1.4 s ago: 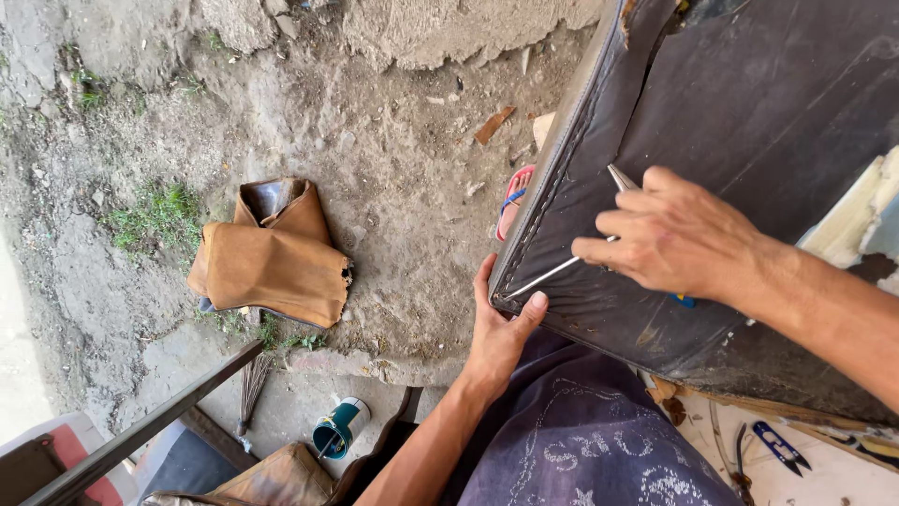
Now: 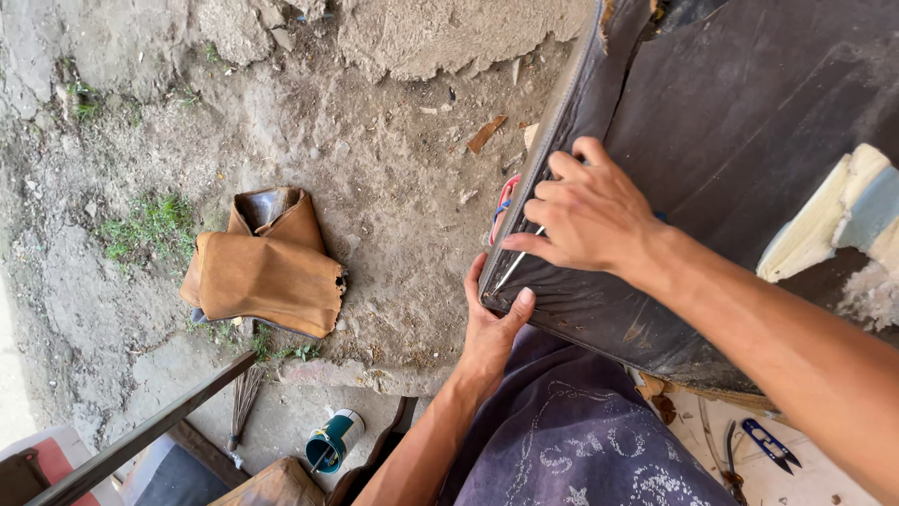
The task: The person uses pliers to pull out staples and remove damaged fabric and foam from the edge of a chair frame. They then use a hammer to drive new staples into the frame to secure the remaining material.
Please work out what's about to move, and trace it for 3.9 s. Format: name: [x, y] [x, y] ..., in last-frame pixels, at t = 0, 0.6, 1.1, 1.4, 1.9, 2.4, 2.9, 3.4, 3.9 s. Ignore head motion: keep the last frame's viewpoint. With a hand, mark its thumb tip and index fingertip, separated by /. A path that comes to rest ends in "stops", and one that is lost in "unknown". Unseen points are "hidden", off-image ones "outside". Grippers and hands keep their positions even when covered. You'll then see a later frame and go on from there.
metal-shaft screwdriver: [534, 240] [528, 228] [544, 338] [539, 343] [529, 340] [525, 348] [525, 348] [516, 339] [528, 335]
left hand: [533, 294]/[484, 256] [520, 307]/[479, 266] [514, 319]/[483, 266] [513, 315]/[483, 264] [518, 308]/[483, 252] [510, 316]/[485, 253] [516, 323]/[493, 245] [508, 317]/[487, 241] [527, 315]/[496, 240]
right hand: [512, 248]/[555, 223] [541, 226]/[556, 223] [579, 375]/[558, 333] [568, 380]/[546, 333] [553, 400]/[533, 335] [552, 409]/[528, 336] [566, 419]/[534, 340] [543, 402]/[524, 331] [552, 390]/[531, 328]

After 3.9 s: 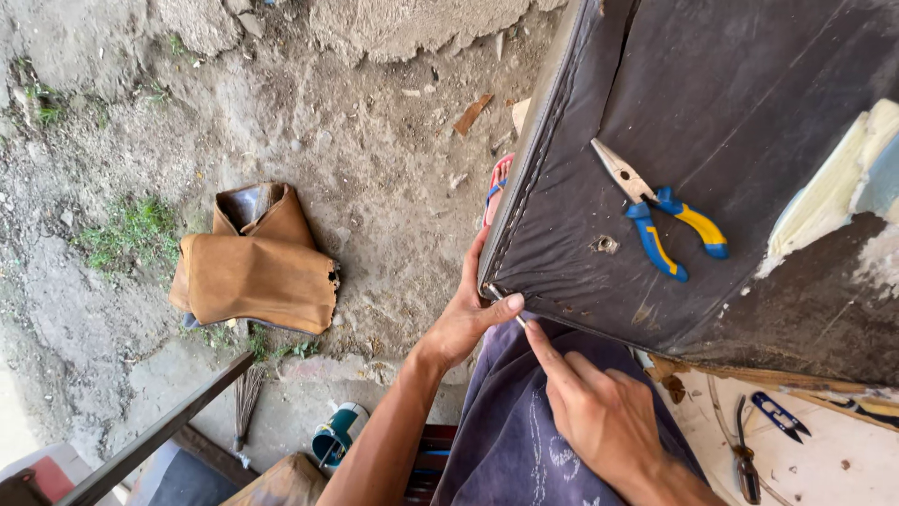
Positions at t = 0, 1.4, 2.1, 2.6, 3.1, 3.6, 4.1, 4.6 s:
metal-shaft screwdriver: [524, 325] [526, 332] [541, 309] [533, 301] [544, 313] [536, 315] [536, 302] [536, 299]
left hand: [522, 304]/[485, 231] [527, 281]/[480, 230] [523, 296]/[474, 228] [523, 282]/[475, 229] [528, 284]/[481, 230] [520, 287]/[478, 232] [528, 282]/[485, 216] [524, 276]/[487, 216]
right hand: [551, 379]/[526, 317] [532, 340]/[529, 331] [567, 342]/[557, 303] [566, 356]/[535, 300] [561, 333]/[536, 307] [556, 332]/[539, 322] [576, 345]/[552, 298] [562, 355]/[541, 290]

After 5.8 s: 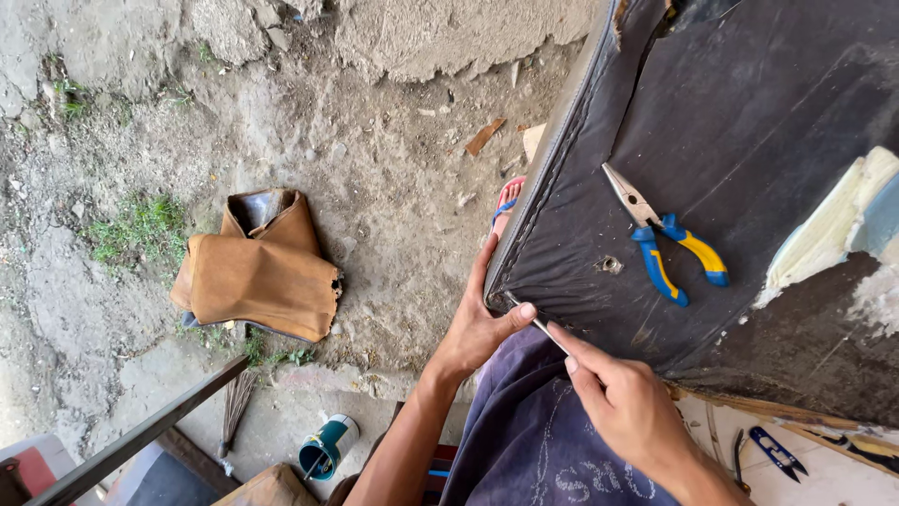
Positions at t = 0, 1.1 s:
metal-shaft screwdriver: [548, 333] [531, 318]
left hand: [541, 313]/[496, 234] [524, 292]/[493, 233]
right hand: [572, 368]/[560, 330] [573, 384]/[541, 305]

